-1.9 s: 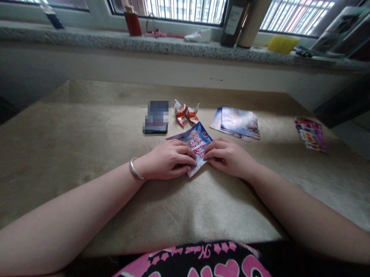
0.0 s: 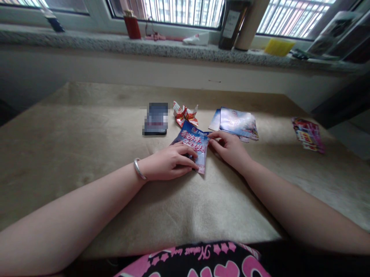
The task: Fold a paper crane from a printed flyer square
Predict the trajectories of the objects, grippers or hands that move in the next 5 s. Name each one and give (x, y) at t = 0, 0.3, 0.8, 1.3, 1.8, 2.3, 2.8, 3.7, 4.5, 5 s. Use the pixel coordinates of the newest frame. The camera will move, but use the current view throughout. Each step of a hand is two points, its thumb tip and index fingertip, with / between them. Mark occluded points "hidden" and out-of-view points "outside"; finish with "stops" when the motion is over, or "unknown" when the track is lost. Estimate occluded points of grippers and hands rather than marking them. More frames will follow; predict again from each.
left hand: (192, 169)/(200, 171) (192, 166)/(200, 169) (192, 165)/(201, 164) (192, 165)/(202, 164) (193, 176)/(199, 145) (192, 174)/(201, 143) (194, 173)/(203, 157) (195, 172)/(200, 145) (193, 167)/(198, 132) (191, 163)/(203, 137)
right hand: (210, 141)/(207, 139) (211, 138)/(208, 139) (211, 138)/(213, 132) (207, 142)/(212, 143) (207, 147)/(209, 149) (204, 146)/(207, 144) (205, 141)/(207, 136) (206, 144)/(210, 146) (202, 154)/(202, 153) (202, 143)/(208, 146)

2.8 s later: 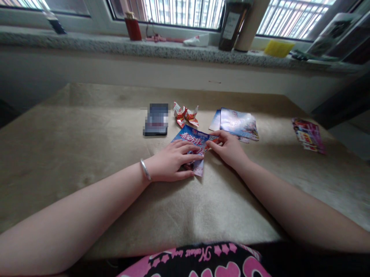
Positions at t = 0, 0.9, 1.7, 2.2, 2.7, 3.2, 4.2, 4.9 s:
blue and red printed flyer square: (194, 148) (194, 148) (194, 154) (196, 153) (193, 149) (193, 148) (196, 142) (198, 141)
left hand: (195, 174)/(203, 158) (196, 172)/(201, 146) (193, 167)/(199, 133) (192, 164)/(204, 138) (193, 156)/(196, 129) (196, 157)/(198, 134) (196, 152)/(194, 148) (193, 151)/(194, 149)
right hand: (206, 142)/(208, 137) (206, 144)/(211, 147) (203, 155)/(203, 154) (203, 144)/(209, 146) (204, 149)/(201, 148) (201, 152)/(198, 148) (205, 151)/(204, 151) (206, 152)/(203, 151)

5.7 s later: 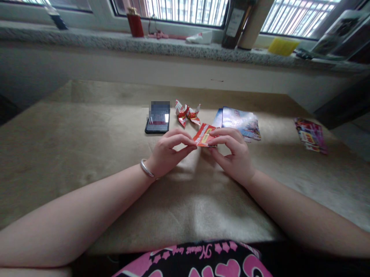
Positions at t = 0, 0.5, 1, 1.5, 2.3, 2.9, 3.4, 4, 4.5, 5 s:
blue and red printed flyer square: (204, 136) (204, 138) (202, 139) (201, 139) (201, 139) (203, 139) (202, 143) (201, 146) (200, 143) (194, 126)
left hand: (196, 147)/(195, 147) (197, 149)/(198, 148) (196, 149)/(198, 149) (198, 150)/(197, 152) (200, 152)/(198, 153) (201, 156)/(192, 159) (201, 155)/(191, 159) (199, 154)/(191, 159) (192, 151)/(193, 149) (185, 142)/(185, 145)
right hand: (211, 148)/(208, 146) (208, 148)/(205, 149) (207, 150)/(205, 151) (204, 152)/(204, 153) (203, 153)/(202, 154) (202, 158)/(199, 160) (205, 153)/(204, 157) (210, 149)/(209, 152) (214, 147)/(212, 149) (213, 148)/(210, 149)

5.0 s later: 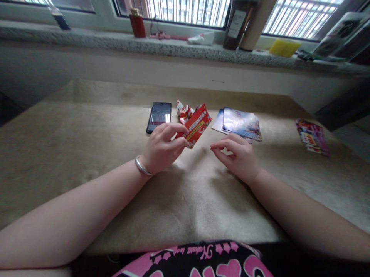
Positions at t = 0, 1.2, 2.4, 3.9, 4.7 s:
blue and red printed flyer square: (195, 127) (198, 145) (197, 144) (196, 148) (196, 153)
left hand: (186, 142)/(186, 145) (189, 149)/(192, 145) (193, 163)/(203, 157) (192, 162)/(202, 134) (195, 162)/(203, 132)
right hand: (214, 148)/(212, 150) (211, 152)/(208, 154) (208, 152)/(207, 152) (209, 152)/(212, 143) (210, 150)/(213, 141)

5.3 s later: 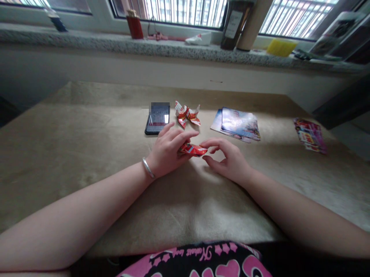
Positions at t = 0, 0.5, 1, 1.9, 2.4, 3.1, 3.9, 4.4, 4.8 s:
blue and red printed flyer square: (193, 150) (198, 153) (203, 145) (201, 149) (201, 147) (197, 140) (198, 136) (198, 141) (200, 143)
left hand: (193, 151)/(197, 136) (198, 156)/(199, 151) (197, 153)/(199, 152) (197, 153)/(197, 154) (196, 153)/(196, 145) (189, 145)/(195, 144) (189, 144)/(189, 125) (188, 142)/(189, 127) (191, 148)/(193, 141)
right hand: (206, 158)/(203, 148) (210, 151)/(206, 151) (208, 155)/(203, 154) (209, 152)/(209, 153) (214, 148)/(211, 149) (205, 154)/(206, 147) (214, 143)/(217, 141) (210, 148)/(207, 146) (204, 153)/(205, 133)

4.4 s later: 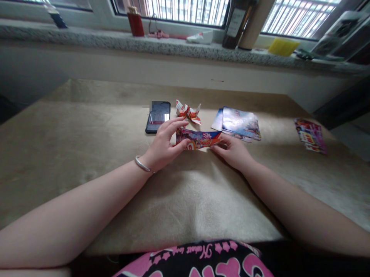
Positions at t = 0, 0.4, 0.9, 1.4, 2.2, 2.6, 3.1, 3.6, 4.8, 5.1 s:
blue and red printed flyer square: (199, 139) (202, 141) (205, 142) (203, 150) (205, 149) (203, 146) stops
left hand: (189, 140)/(191, 125) (192, 146)/(194, 139) (192, 150)/(204, 144) (189, 167)/(205, 148) (193, 171)/(202, 154) (193, 166)/(191, 156) (195, 155)/(191, 153) (196, 157)/(191, 148) (190, 147)/(190, 134) (190, 145)/(192, 138)
right hand: (211, 146)/(208, 145) (205, 151)/(207, 131) (211, 144)/(214, 125) (213, 144)/(213, 128) (214, 146)/(213, 137) (216, 144)/(214, 137) (215, 144)/(214, 135) (214, 144)/(216, 132) (213, 143)/(217, 134) (210, 147)/(213, 134)

